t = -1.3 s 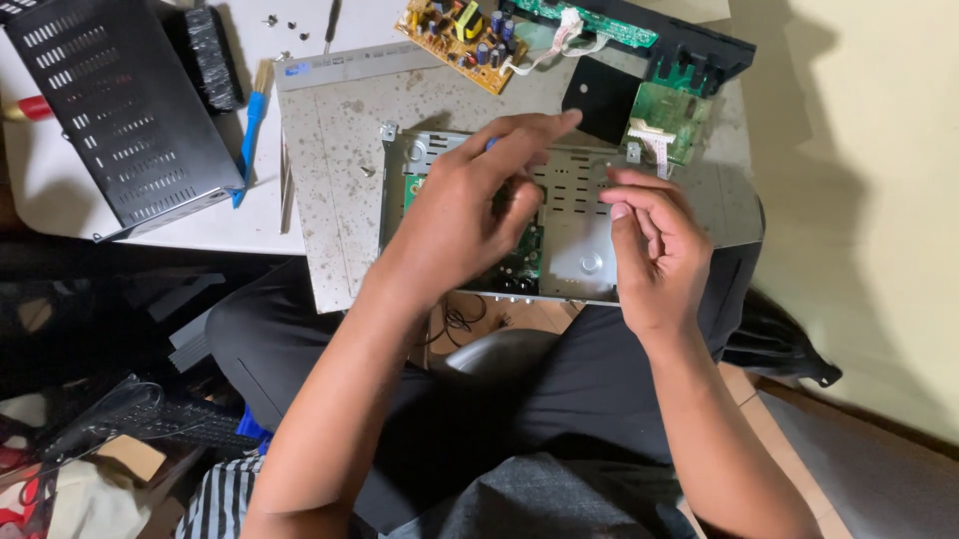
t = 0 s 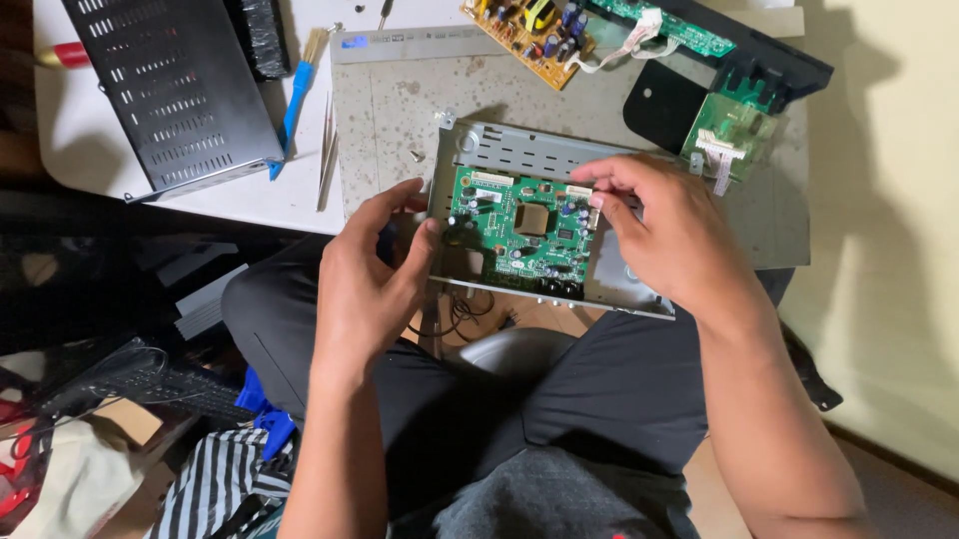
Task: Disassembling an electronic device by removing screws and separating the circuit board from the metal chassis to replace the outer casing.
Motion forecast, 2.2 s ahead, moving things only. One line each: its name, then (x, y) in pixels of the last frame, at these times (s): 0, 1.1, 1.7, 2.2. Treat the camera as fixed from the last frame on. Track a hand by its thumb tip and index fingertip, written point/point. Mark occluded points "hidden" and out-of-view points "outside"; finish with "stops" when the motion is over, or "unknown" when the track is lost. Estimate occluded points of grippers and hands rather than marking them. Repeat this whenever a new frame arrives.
silver metal chassis with green circuit board: (551, 222) (535, 197) (538, 207) (529, 223)
left hand: (430, 222)/(422, 189) (368, 203)/(357, 215) (376, 250)/(351, 199) (363, 269)/(344, 205)
right hand: (605, 200)/(576, 180) (586, 228)/(649, 206) (686, 149)/(676, 167) (671, 153)/(669, 175)

